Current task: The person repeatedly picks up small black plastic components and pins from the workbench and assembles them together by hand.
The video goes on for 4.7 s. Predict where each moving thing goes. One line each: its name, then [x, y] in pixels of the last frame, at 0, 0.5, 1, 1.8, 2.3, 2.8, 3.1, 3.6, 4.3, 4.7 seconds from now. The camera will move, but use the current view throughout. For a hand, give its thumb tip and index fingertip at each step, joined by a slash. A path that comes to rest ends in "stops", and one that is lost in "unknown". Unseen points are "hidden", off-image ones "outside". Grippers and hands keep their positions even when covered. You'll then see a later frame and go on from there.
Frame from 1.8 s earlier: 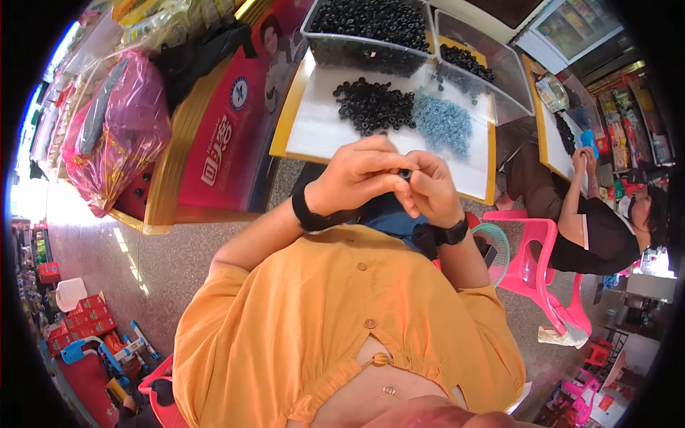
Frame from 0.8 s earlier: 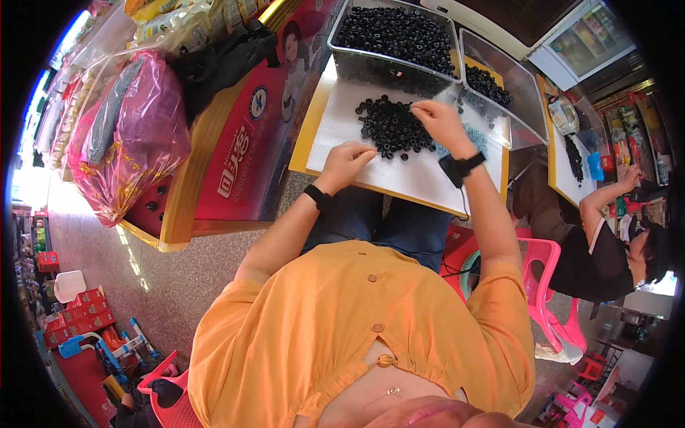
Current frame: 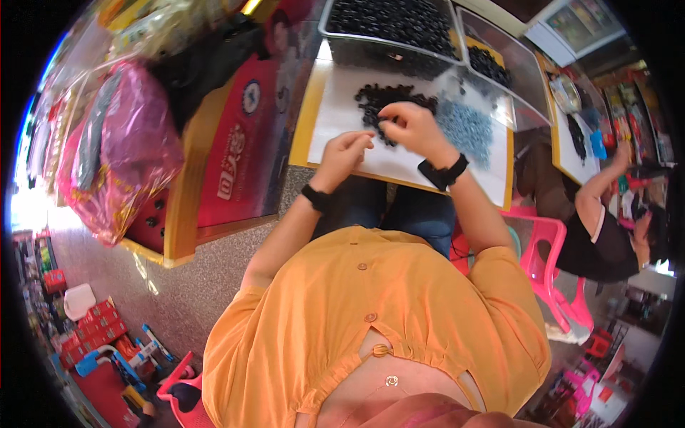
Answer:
small black plastic ring: [381, 118] [414, 176] [413, 161] [421, 163] [427, 169] [399, 168] [373, 155] [362, 151] hidden hidden
small light blue pin: hidden hidden [454, 161] [425, 163] [412, 165] [400, 168] hidden hidden hidden hidden
left hand: [368, 140]/[373, 138] [410, 173]/[415, 173] [412, 166]/[413, 161] [422, 170]/[425, 157] [427, 176]/[431, 160] [399, 175]/[399, 163] [375, 163]/[375, 153] [365, 157]/[365, 148] [335, 113]/[333, 110] [336, 115]/[332, 112]
right hand: [386, 124]/[386, 115] [422, 180]/[421, 170] [454, 163]/[454, 161] [434, 165]/[430, 161] [437, 167]/[433, 165] [409, 161]/[406, 164] [378, 128]/[377, 126] [385, 126]/[384, 123] [408, 160]/[404, 153] [407, 160]/[405, 153]

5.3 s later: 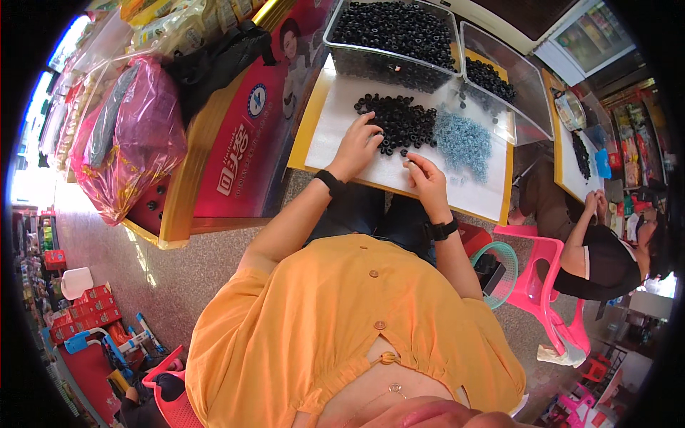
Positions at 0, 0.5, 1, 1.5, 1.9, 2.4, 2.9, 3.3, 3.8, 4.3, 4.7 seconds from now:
small black plastic ring: hidden [383, 136] [404, 153] [407, 154] [409, 165] [411, 169] [409, 171] [410, 173] [411, 175] stops
small black plastic cap: [407, 159] [413, 158] [410, 164] [415, 166] [422, 168] [424, 173] [424, 173] [435, 168] [424, 176] [422, 181] [419, 179]
left hand: [379, 138]/[378, 132] [377, 139]/[382, 132] [402, 159]/[407, 147] [407, 163]/[411, 149] [405, 171]/[412, 155] [409, 180]/[416, 159] [407, 180]/[413, 161] [408, 182]/[414, 165] [409, 185]/[413, 168] [412, 190]/[417, 173] [407, 184]/[415, 170]
right hand: [410, 165]/[407, 157] [412, 166]/[413, 153] [408, 174]/[412, 158] [416, 175]/[418, 161] [428, 171]/[422, 162] [429, 177]/[426, 167] [427, 179]/[426, 167] [444, 170]/[432, 161] [429, 181]/[428, 170] [424, 185]/[426, 175] [422, 183]/[421, 173]

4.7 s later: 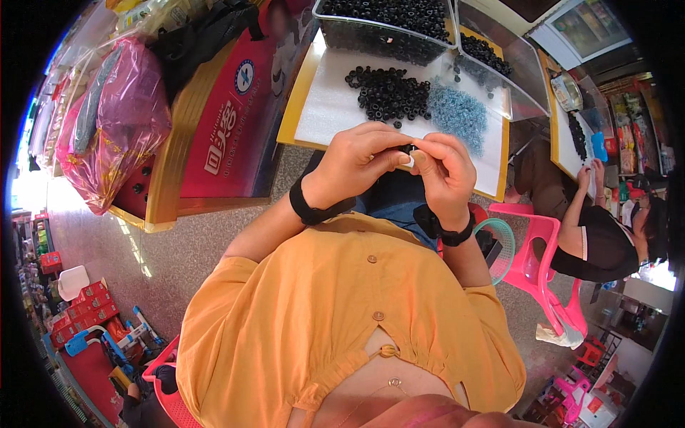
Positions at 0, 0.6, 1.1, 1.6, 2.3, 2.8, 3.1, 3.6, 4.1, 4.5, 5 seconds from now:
small black plastic ring: [406, 149] [410, 151] [417, 164] [419, 167] [427, 170] [424, 190] [429, 187] [414, 165] hidden hidden hidden
small black plastic cap: [414, 149] [416, 151] [422, 164] [424, 167] [430, 170] [426, 190] [431, 187] [417, 165] hidden hidden hidden
small black plastic ring: hidden hidden hidden hidden hidden hidden hidden hidden hidden [410, 115] [401, 128]
left hand: [402, 153]/[410, 138] [407, 157]/[416, 139] [411, 170]/[427, 153] [415, 178]/[423, 160] [423, 183]/[434, 164] [418, 202]/[434, 179] [421, 201]/[435, 177] [408, 180]/[420, 155] [375, 160]/[380, 146] [383, 153]/[387, 146] [387, 142]/[390, 139]
right hand: [418, 152]/[417, 142] [428, 149]/[423, 139] [434, 160]/[416, 156] [432, 166]/[415, 166] [437, 161]/[421, 167] [440, 188]/[420, 188] [445, 185]/[422, 187] [421, 161]/[413, 164] [457, 76]/[456, 71] [414, 117]/[413, 114] [409, 132]/[407, 127]

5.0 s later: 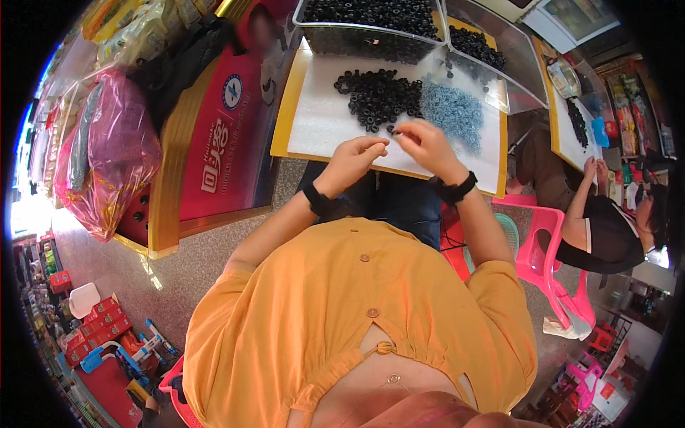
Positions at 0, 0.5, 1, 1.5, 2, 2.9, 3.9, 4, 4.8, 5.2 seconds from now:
small black plastic ring: [395, 132] [392, 181] [393, 177] [391, 171] [392, 170] [397, 176] [382, 165] [380, 163] [355, 154] [351, 150]
left hand: [381, 147]/[384, 143] [389, 180]/[394, 182] [392, 180]/[396, 176] [390, 175]/[394, 170] [391, 173]/[394, 170] [397, 182]/[401, 174] [382, 171]/[386, 160] [379, 170]/[384, 159] [356, 160]/[360, 149] [350, 157]/[355, 147]
right hand: [404, 135]/[401, 129] [397, 185]/[391, 175] [440, 141]/[440, 140] [457, 127]/[458, 120] [453, 154]/[452, 149] [408, 180]/[407, 171] [459, 147]/[459, 141] [457, 148]/[458, 142] [384, 130]/[383, 125] [371, 122]/[366, 119]

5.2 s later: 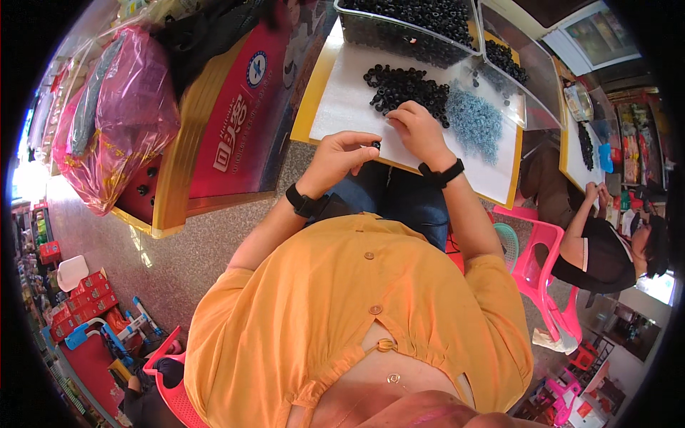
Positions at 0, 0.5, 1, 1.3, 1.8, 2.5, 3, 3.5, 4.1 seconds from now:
small black plastic ring: [376, 144] [412, 130] [430, 138] [424, 132] [433, 143] [432, 141] [431, 142] [431, 157] [434, 160]
small black plastic cap: [385, 116] [430, 141] [436, 151] [452, 145] [453, 156] [437, 154] [441, 152] [441, 157] [443, 159]
left hand: [375, 151]/[380, 141] [410, 137]/[416, 125] [429, 143]/[434, 131] [423, 139]/[428, 125] [431, 150]/[436, 134] [431, 148]/[436, 134] [430, 150]/[435, 134] [430, 168]/[435, 148] [433, 170]/[437, 152]
right hand: [396, 119]/[391, 115] [438, 143]/[430, 134] [433, 158]/[436, 145] [459, 149]/[453, 135] [465, 155]/[453, 147] [439, 158]/[440, 146] [442, 158]/[442, 145] [443, 162]/[446, 149] [446, 163]/[449, 153]

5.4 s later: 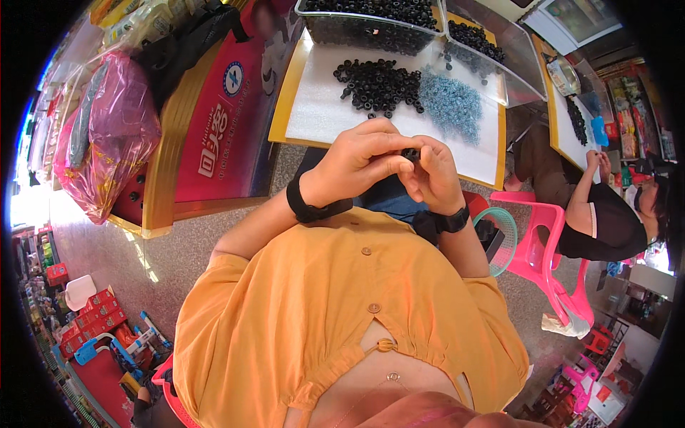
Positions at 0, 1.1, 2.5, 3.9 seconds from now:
small black plastic ring: [409, 155] [412, 169] hidden hidden
small black plastic cap: [414, 155] [416, 169] hidden hidden
small black plastic ring: hidden hidden [396, 96] [366, 139]
left hand: [406, 168]/[415, 145] [409, 179]/[422, 156] [368, 144]/[372, 137] [367, 144]/[371, 135]
right hand: [424, 146]/[402, 155] [426, 161]/[409, 171] [400, 101]/[399, 94] [399, 116]/[400, 114]

